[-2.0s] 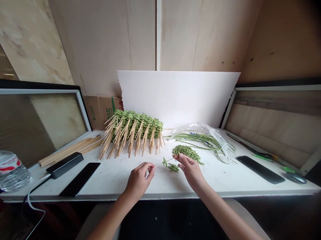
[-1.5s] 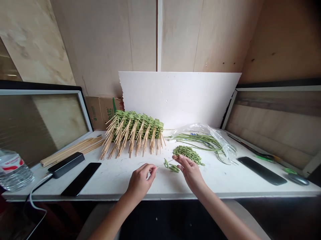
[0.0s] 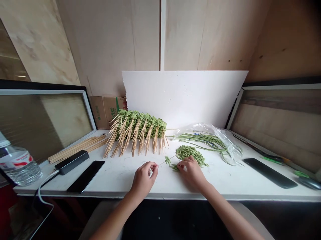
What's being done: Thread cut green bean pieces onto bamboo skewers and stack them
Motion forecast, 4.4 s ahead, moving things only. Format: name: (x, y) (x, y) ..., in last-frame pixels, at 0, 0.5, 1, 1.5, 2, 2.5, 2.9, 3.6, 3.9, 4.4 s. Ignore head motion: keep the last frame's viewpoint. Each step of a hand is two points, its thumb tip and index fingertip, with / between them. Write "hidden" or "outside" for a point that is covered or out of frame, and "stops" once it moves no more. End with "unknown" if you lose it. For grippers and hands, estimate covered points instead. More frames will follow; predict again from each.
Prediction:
cut green bean piece: (179, 167) (182, 157) (178, 157) (178, 157) (177, 156) (173, 163) (169, 158) hidden hidden hidden
right hand: (176, 166)/(176, 168) (185, 154)/(182, 157) (186, 154)/(182, 156) (185, 154)/(181, 156) (183, 154)/(179, 156) (174, 161)/(171, 163) (178, 162)/(178, 160) (180, 161)/(180, 160) (186, 154)/(182, 155) (185, 155)/(181, 156)

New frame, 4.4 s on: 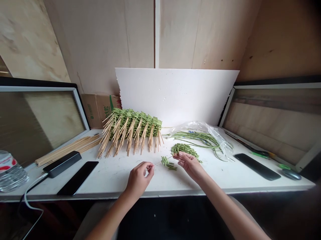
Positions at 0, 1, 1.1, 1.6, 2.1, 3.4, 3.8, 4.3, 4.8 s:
cut green bean piece: (175, 155) (173, 156) (171, 159) (170, 160) (165, 156) hidden hidden hidden hidden
right hand: (181, 153)/(177, 154) (178, 154)/(175, 156) (176, 155)/(173, 157) (172, 159)/(170, 161) (173, 160)/(171, 161) (183, 152)/(179, 151) (182, 152)/(177, 154) stops

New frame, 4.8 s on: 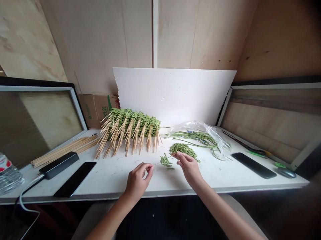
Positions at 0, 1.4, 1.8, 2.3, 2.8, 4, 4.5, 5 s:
cut green bean piece: (173, 155) (171, 160) (169, 161) (164, 155) hidden hidden hidden hidden
right hand: (178, 153)/(175, 153) (173, 158)/(172, 160) (170, 160)/(170, 164) (171, 158)/(168, 158) (171, 161)/(169, 163) (173, 160)/(172, 161) (178, 153)/(175, 154) (178, 153)/(174, 154)

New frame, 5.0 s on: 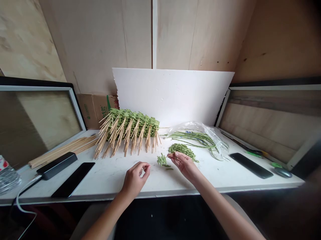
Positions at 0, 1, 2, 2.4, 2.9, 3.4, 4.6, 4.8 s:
right hand: (177, 153)/(173, 154) (175, 154)/(173, 154) (176, 152)/(173, 154) (174, 154)/(172, 155) (171, 157)/(171, 158) (170, 156)/(167, 159) (175, 155)/(171, 156) (176, 154)/(173, 156)

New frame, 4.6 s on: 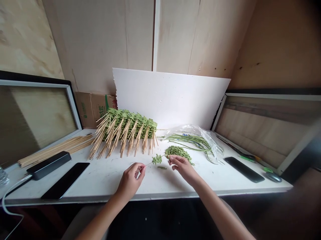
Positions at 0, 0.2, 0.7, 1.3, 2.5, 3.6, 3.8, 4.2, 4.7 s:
cut green bean piece: (169, 159) (168, 160) (169, 159) (168, 159) (168, 160) (168, 159) (167, 159) (165, 162) (160, 157)
left hand: (144, 169)/(144, 169) (145, 169)/(145, 170) (145, 170)/(147, 171) (145, 171)/(147, 172) (145, 171)/(147, 173) (145, 171)/(147, 173) (144, 171)/(145, 174) (146, 172)/(147, 175) (143, 167)/(144, 168)
right hand: (172, 157)/(167, 158) (172, 156)/(169, 158) (173, 155)/(170, 158) (172, 156)/(168, 159) (171, 158)/(169, 157) (171, 158)/(169, 158) (170, 158)/(168, 159) (166, 161)/(166, 165) (165, 163)/(164, 161)

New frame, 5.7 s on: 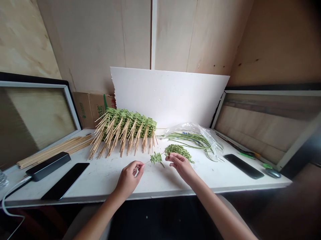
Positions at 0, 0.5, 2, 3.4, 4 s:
cut green bean piece: (162, 165) (162, 165) (162, 165) (162, 165) (165, 157)
right hand: (171, 155)/(169, 156) (174, 153)/(172, 154) (170, 156)/(169, 158) (163, 162)/(163, 163) (165, 157)/(164, 158)

